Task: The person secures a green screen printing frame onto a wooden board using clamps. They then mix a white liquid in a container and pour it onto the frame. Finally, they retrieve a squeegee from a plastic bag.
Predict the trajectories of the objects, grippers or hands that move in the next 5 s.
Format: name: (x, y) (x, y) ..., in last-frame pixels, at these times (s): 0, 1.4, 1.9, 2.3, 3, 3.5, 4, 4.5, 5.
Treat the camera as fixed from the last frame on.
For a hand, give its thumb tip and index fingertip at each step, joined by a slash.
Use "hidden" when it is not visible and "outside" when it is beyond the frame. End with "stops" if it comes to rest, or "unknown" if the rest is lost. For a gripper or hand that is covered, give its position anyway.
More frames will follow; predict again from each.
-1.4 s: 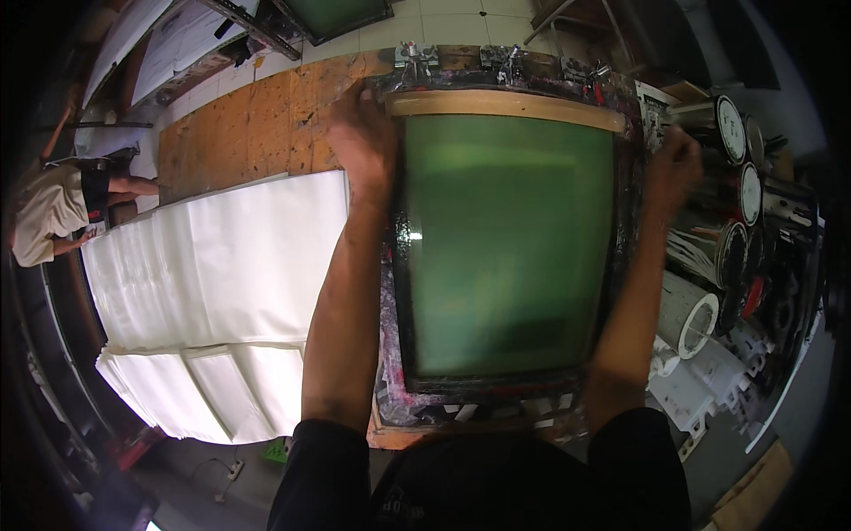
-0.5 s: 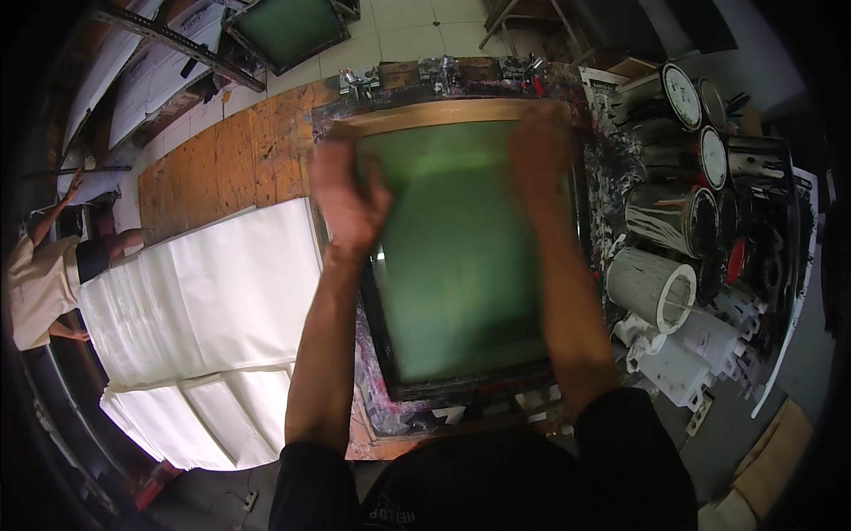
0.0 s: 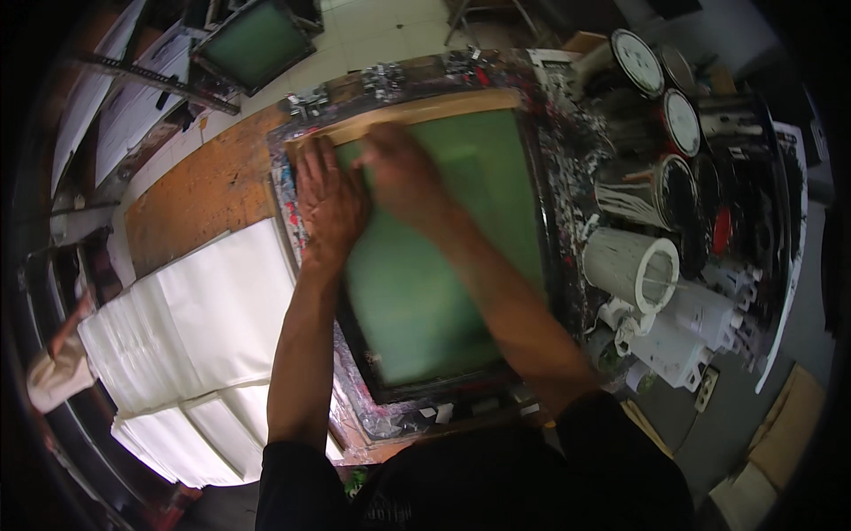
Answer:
thin stirring stick: (664, 280) (664, 280) (664, 280) (664, 280) (664, 280) (655, 271) (647, 263) (628, 267) (637, 272)
left hand: (359, 161)/(331, 134) (388, 164)/(372, 127) (352, 172)/(329, 138) (358, 165)/(329, 132) (329, 180)/(304, 156) (292, 151)/(266, 147) (303, 209)/(265, 177) (382, 386)/(370, 362) (374, 390)/(371, 382)
right hand: (394, 141)/(388, 127) (415, 143)/(421, 119) (410, 134)/(410, 118) (412, 136)/(411, 116) (482, 128)/(489, 105) (431, 273)/(437, 236) (658, 273)/(675, 256) (644, 276)/(647, 273) (652, 278)/(653, 276)

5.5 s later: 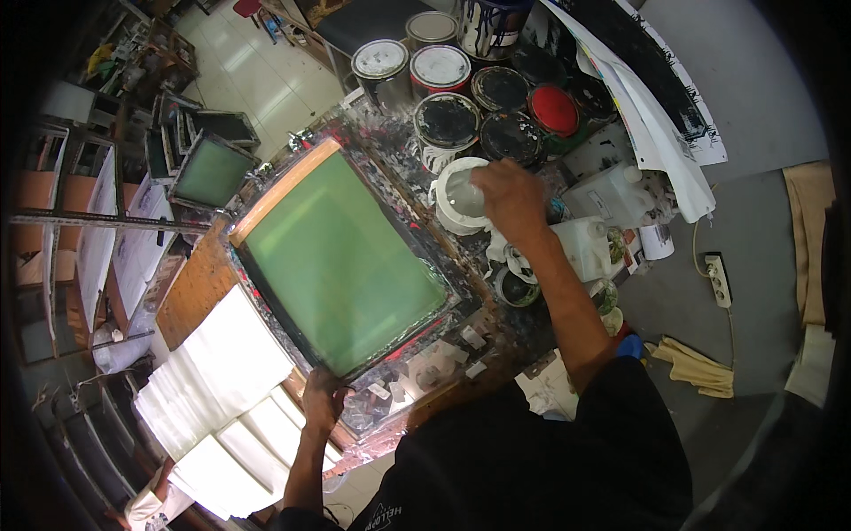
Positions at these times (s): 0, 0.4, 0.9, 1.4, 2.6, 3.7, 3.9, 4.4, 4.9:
white paint-streaked can: (463, 195) (463, 195) (463, 195) (463, 195) (463, 195) (470, 197) (464, 213) (482, 241) (465, 326)
thin stirring stick: (472, 186) (470, 195) (488, 187) (492, 193) (474, 192) (481, 201) (482, 202) (508, 224) (514, 296)
left hand: (345, 389)/(345, 385) (352, 398)/(347, 386) (401, 409)/(395, 412) (399, 405)/(392, 412) (398, 399)/(392, 408) (397, 403)/(390, 406) (399, 409)/(392, 412) (406, 417)/(394, 413) (406, 431)/(394, 423)
right hand: (489, 190)/(483, 187) (484, 196)/(482, 195) (495, 183)/(493, 182) (500, 180)/(497, 179) (490, 185)/(488, 185) (446, 223)/(497, 177) (447, 235)/(494, 189) (460, 262)/(529, 202) (456, 332)/(531, 265)

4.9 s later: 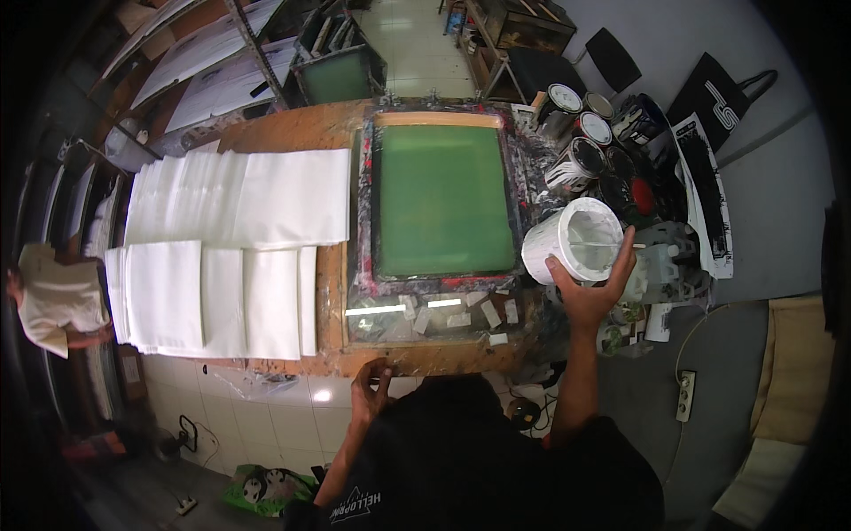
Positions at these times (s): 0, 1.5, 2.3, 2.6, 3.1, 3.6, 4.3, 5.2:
white paint-streaked can: (576, 243) (229, 488) (125, 406) (101, 369) (97, 299) (106, 231) (142, 139) (271, 37)
thin stirring stick: (606, 246) (217, 491) (109, 402) (94, 375) (85, 297) (109, 231) (147, 141) (275, 40)
left hand: (389, 371)/(380, 359) (247, 485)/(215, 487) (134, 410)/(119, 398) (108, 375)/(97, 359) (101, 314)/(95, 286) (106, 247)/(108, 220) (142, 158)/(145, 125) (258, 54)/(277, 27)
right hand: (552, 258)/(629, 225) (212, 485)/(210, 482) (112, 404)/(108, 401) (94, 369)/(92, 368) (86, 297)/(84, 296) (92, 228)/(98, 219) (129, 129)/(134, 116) (288, 48)/(286, 51)

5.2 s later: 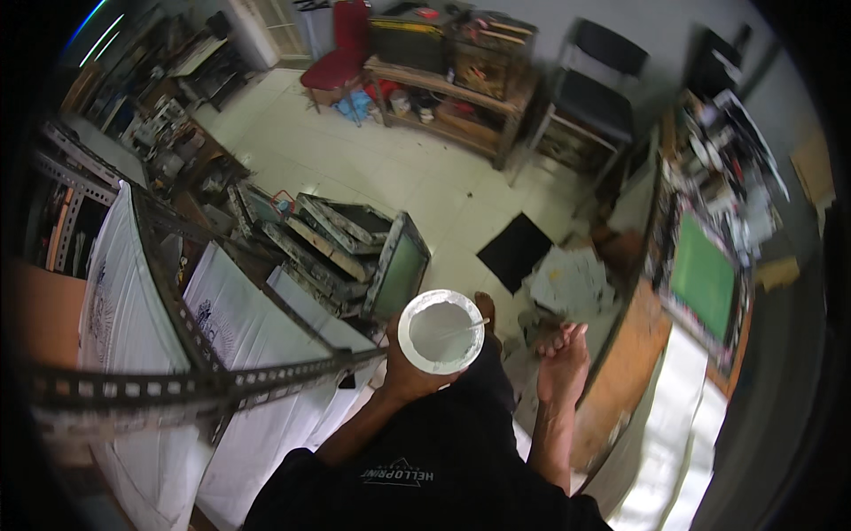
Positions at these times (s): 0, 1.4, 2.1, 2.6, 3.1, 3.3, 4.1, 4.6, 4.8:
white paint-streaked can: (440, 332) (319, 65) (220, 99) (202, 112) (200, 103) (192, 107) (203, 103) stops
thin stirring stick: (463, 329) (319, 61) (218, 98) (204, 104) (193, 109) (189, 111) (201, 104) stops
shiny metal can of white ink: hidden (170, 114) (170, 114) (170, 114) (171, 120) (170, 117) (180, 82) stops
left hand: (461, 369)/(417, 308) (340, 61)/(299, 72) (233, 86)/(213, 108) (210, 102)/(198, 118) (207, 98)/(196, 109) (198, 100)/(189, 111) (207, 96)/(199, 108) stops
right hand: (581, 324)/(568, 327) (336, 7)/(338, 6) (212, 79)/(210, 69) (176, 122)/(173, 105) (176, 128)/(172, 113) (176, 122)/(167, 109) (194, 83)/(171, 74) stops

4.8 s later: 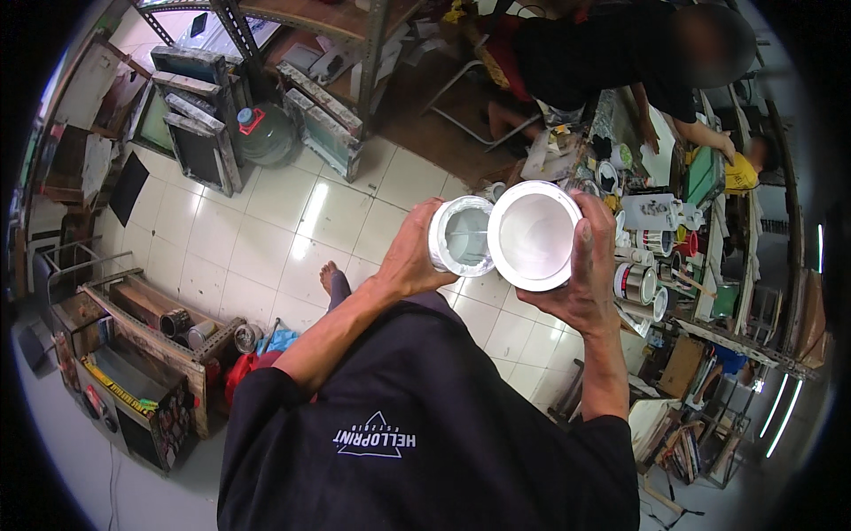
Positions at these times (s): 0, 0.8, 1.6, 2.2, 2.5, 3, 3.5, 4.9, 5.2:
white paint-streaked can: (463, 236) (456, 231) (464, 234) (472, 240) (474, 239) (476, 241) (479, 244) (490, 222) (501, 210)
thin stirring stick: (469, 234) (462, 227) (470, 229) (480, 237) (478, 237) hidden hidden (513, 212) (519, 205)
shiny metal can of white ink: (537, 236) (527, 243) (530, 238) (542, 242) (546, 243) (550, 248) (552, 253) (563, 264) (573, 267)
left hand: (464, 264)/(455, 210) (460, 264)/(447, 201) (467, 263)/(455, 202) (475, 270)/(461, 208) (475, 272)/(464, 209) (485, 277)/(474, 209) (480, 277)/(474, 213) (496, 263)/(470, 195) (510, 258)/(480, 180)
right hand: (516, 280)/(579, 219) (512, 289)/(546, 224) (514, 272)/(501, 229) (527, 274)/(501, 240) (527, 274)/(503, 243) (529, 276)/(504, 248) (529, 277)/(506, 252) (529, 293)/(620, 244) (536, 284)/(622, 263)

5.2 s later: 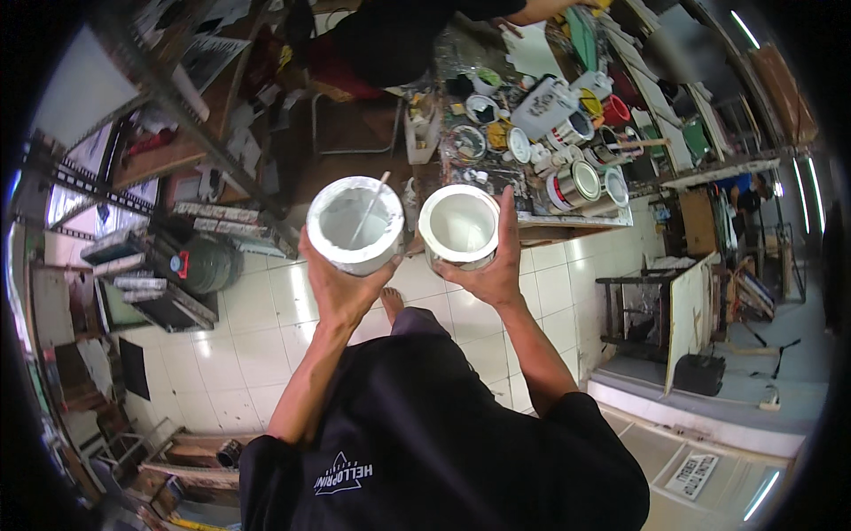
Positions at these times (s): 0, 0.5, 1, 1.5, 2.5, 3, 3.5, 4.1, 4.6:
white paint-streaked can: (356, 226) (356, 238) (375, 259) (309, 314) (138, 421) (99, 432) (75, 411) (46, 367) (32, 329)
thin stirring stick: (370, 210) (368, 222) (384, 240) (290, 321) (123, 437) (88, 437) (62, 413) (38, 368) hidden
shiny metal can of white ink: (460, 227) (530, 187) (524, 179) (524, 179) hidden hidden hidden hidden hidden
left hand: (395, 259)/(321, 215) (399, 266)/(325, 226) (413, 277)/(337, 248) (346, 320)/(266, 313) (150, 413)/(130, 435) (107, 425)/(95, 443) (83, 406)/(71, 422) (53, 365)/(40, 373) unknown
right hand: (443, 263)/(512, 187) (499, 193)/(563, 186) (489, 215)/(538, 197) (300, 325)/(295, 310) (120, 429)/(117, 433) (86, 432)/(84, 433) (63, 412)/(61, 412) (38, 366)/(36, 365) unknown

